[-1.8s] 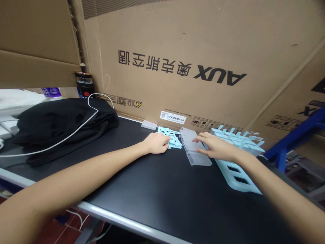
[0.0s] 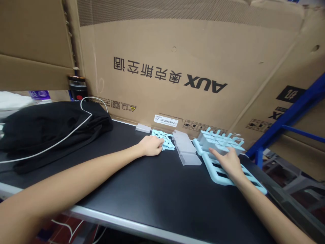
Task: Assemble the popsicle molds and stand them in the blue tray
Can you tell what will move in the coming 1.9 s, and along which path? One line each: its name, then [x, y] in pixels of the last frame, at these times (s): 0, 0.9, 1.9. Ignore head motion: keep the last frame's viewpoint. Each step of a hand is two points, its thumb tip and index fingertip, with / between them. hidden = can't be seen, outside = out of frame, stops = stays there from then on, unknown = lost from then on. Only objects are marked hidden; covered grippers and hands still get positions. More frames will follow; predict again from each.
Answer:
translucent popsicle mold: [219, 149] [187, 130] [192, 154]
light blue popsicle stick lid: [220, 142] [181, 128] [166, 142]
right hand: [210, 148]/[224, 148] [179, 134]/[185, 128] [193, 161]/[186, 144]

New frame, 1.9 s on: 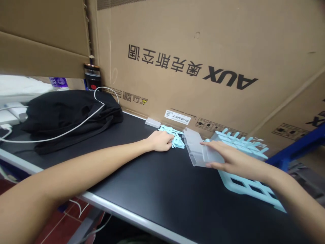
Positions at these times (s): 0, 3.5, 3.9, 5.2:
translucent popsicle mold: hidden [199, 131] [190, 127] [153, 129]
light blue popsicle stick lid: hidden [193, 129] [184, 126] hidden
left hand: [169, 142]/[168, 144] [160, 123]/[161, 127] unknown
right hand: [207, 164]/[200, 144] [193, 133]/[199, 125] [182, 129]/[191, 123] unknown

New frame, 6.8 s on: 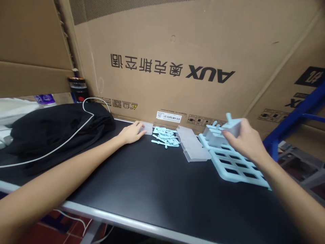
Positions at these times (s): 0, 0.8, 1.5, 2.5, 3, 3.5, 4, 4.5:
translucent popsicle mold: [233, 132] [176, 124] [138, 147] [144, 136] stops
light blue popsicle stick lid: [232, 123] [171, 125] hidden hidden hidden hidden hidden hidden
translucent popsicle mold: hidden hidden hidden [215, 140] [216, 139] [219, 138] [198, 125] [183, 127]
light blue popsicle stick lid: hidden hidden hidden [216, 133] [217, 132] [220, 130] [191, 121] [177, 124]
left hand: [146, 131]/[144, 128] [146, 131]/[144, 129] [140, 126]/[143, 127] [142, 131]/[143, 127] stops
right hand: [223, 130]/[231, 125] [170, 129]/[177, 123] [138, 153]/[137, 143] [225, 136]/[226, 135] [209, 140]/[221, 149] [213, 138]/[222, 144] [196, 132]/[197, 121] [176, 130]/[183, 124]

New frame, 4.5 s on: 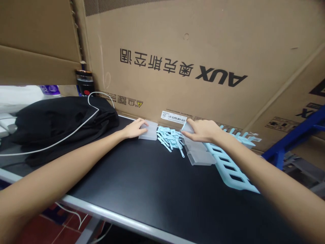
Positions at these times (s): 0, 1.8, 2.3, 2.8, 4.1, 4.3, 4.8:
translucent popsicle mold: [189, 129] [147, 142] stops
translucent popsicle mold: hidden [248, 147] [252, 147] [251, 136] [142, 161] [144, 152] [146, 152]
light blue popsicle stick lid: hidden [250, 141] [255, 141] [253, 126] hidden hidden hidden
left hand: [147, 130]/[148, 126] [146, 121]/[145, 122] [146, 121]/[145, 123] [147, 126]/[145, 124] stops
right hand: [182, 132]/[189, 126] [238, 144]/[258, 144] [243, 142]/[260, 147] [241, 129]/[239, 125] [147, 168]/[145, 157] [148, 159]/[151, 154] [205, 162]/[207, 162]

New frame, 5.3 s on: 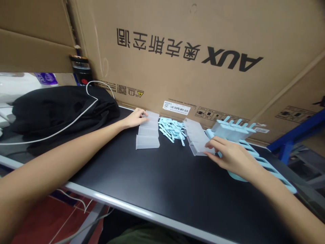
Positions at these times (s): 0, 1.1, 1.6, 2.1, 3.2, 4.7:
translucent popsicle mold: [232, 134] hidden hidden [247, 124] [182, 112] [149, 113]
light blue popsicle stick lid: [233, 127] hidden hidden [249, 115] [174, 125] hidden
left hand: [148, 119]/[147, 117] [148, 117]/[147, 115] [148, 117]/[147, 115] [148, 117]/[147, 114] [148, 118]/[147, 115] [147, 113]/[145, 110]

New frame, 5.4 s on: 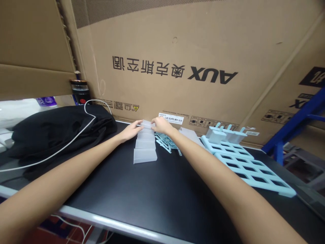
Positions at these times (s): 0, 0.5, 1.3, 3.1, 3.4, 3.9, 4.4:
translucent popsicle mold: [216, 137] [216, 137] [216, 137] hidden [217, 137] [218, 136] [189, 127]
light blue popsicle stick lid: [217, 130] [217, 130] [217, 130] hidden [218, 131] [217, 129] [182, 126]
left hand: [144, 127]/[144, 121] [143, 125]/[142, 124] [138, 128]/[140, 126] [142, 127]/[142, 125] stops
right hand: [153, 128]/[152, 124] [153, 129]/[153, 124] [142, 163]/[144, 158] unknown

